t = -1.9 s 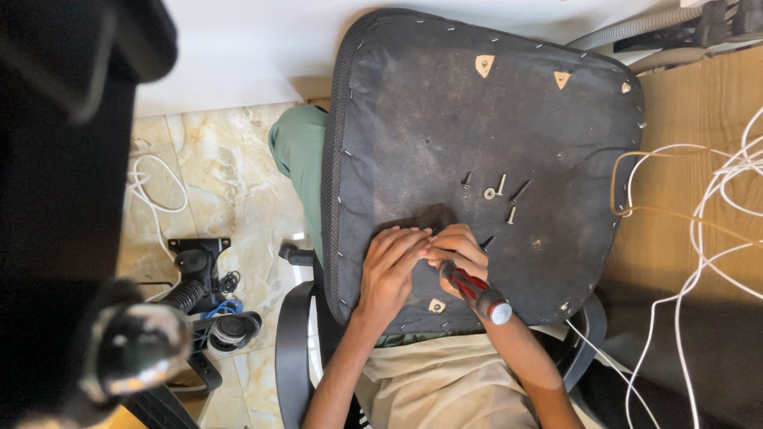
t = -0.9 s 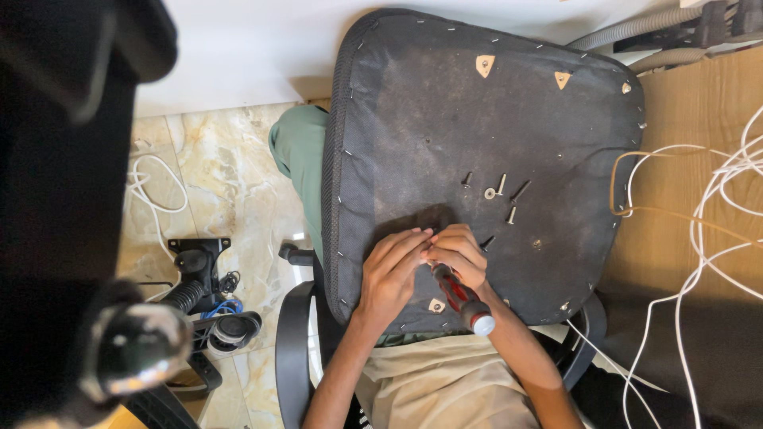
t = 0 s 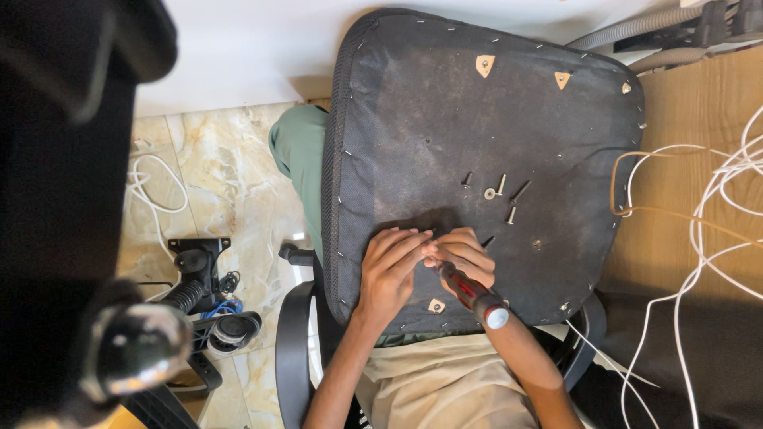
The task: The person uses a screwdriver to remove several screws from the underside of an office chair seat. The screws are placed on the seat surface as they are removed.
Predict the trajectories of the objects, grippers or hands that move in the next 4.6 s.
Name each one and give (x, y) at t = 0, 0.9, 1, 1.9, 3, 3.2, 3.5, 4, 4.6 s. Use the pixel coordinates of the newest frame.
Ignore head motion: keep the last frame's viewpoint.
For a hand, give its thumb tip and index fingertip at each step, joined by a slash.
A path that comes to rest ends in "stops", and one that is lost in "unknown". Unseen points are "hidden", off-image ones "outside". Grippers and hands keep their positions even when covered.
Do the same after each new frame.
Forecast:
red and black screwdriver: (467, 290) (476, 286) (474, 286) (470, 291) (469, 295) (476, 294) (486, 281) (466, 292) (475, 288)

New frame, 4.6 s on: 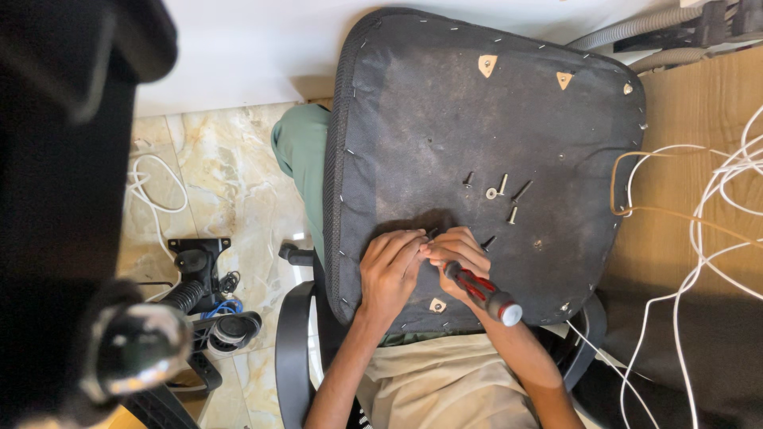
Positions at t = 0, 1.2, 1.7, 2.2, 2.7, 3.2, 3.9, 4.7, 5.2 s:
red and black screwdriver: (476, 287) (468, 285) (477, 283) (483, 286) (472, 288) (482, 284) (472, 289) (460, 298) (463, 304)
right hand: (430, 252)/(430, 253) (425, 254)/(433, 248) (435, 250)/(436, 248) (436, 252)/(438, 252) (428, 254)/(435, 248) (435, 250)/(440, 251) (428, 258)/(437, 251) (423, 259)/(425, 250) (419, 264)/(425, 253)

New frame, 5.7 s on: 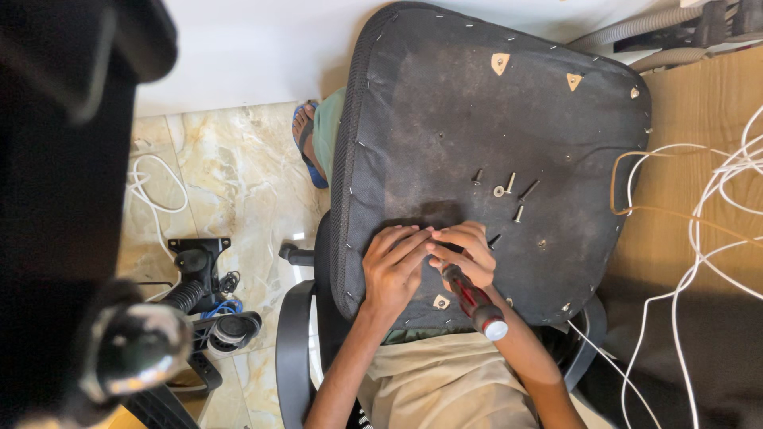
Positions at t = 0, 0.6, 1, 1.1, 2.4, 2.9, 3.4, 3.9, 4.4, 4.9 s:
red and black screwdriver: (469, 296) (469, 288) (453, 288) (451, 285) (479, 287) (471, 300) (459, 295) (459, 298) (443, 303) (477, 297)

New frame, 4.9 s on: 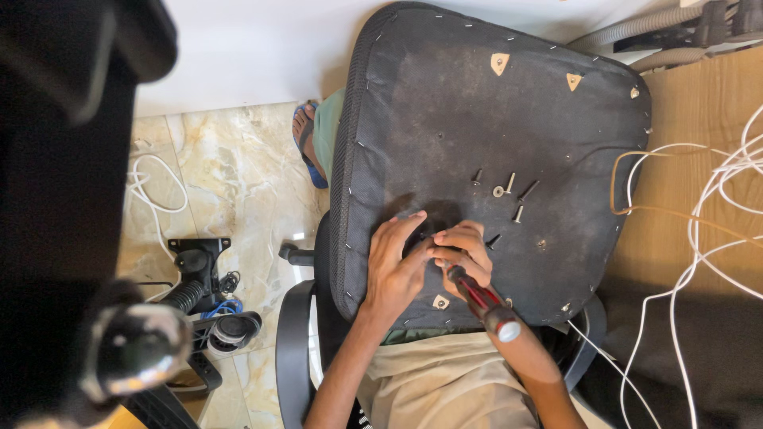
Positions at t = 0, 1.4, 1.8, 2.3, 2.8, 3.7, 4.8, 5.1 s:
red and black screwdriver: (477, 297) (456, 297) (472, 297) (472, 288) (478, 292) (477, 293) (476, 290) (465, 306)
right hand: (432, 254)/(434, 251) (423, 266)/(430, 249) (427, 259)/(430, 251) (428, 257)/(429, 245) (422, 254)/(436, 249) (424, 258)/(431, 248) (432, 262)/(429, 244) (424, 271)/(434, 247)

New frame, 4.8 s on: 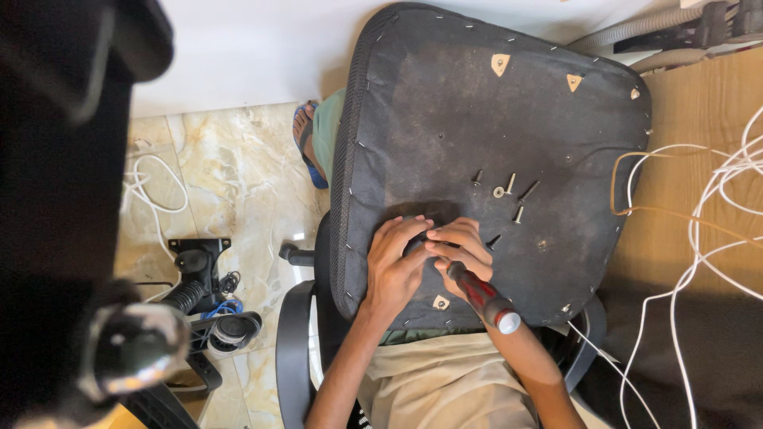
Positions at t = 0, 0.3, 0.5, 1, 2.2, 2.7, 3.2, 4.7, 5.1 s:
red and black screwdriver: (477, 291) (465, 306) (464, 304) (486, 287) (471, 294) (454, 300) (467, 290) (473, 289) (442, 289)

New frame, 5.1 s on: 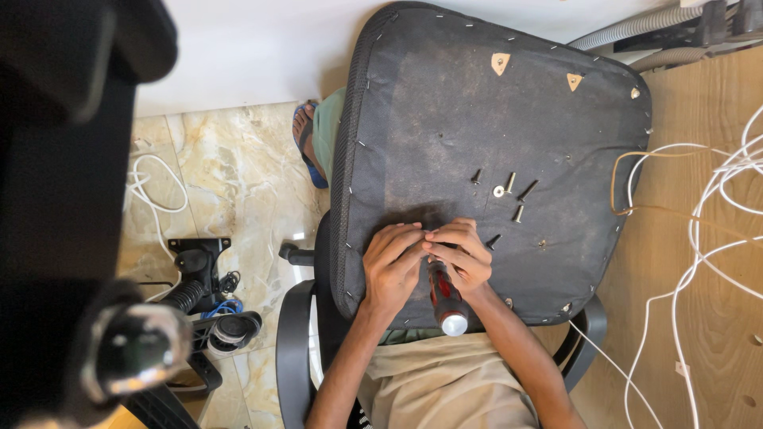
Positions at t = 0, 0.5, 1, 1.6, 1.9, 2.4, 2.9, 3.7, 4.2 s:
red and black screwdriver: (442, 290) (445, 300) (453, 289) (481, 299) (485, 287) (479, 288) (488, 283) (476, 298) (476, 294)

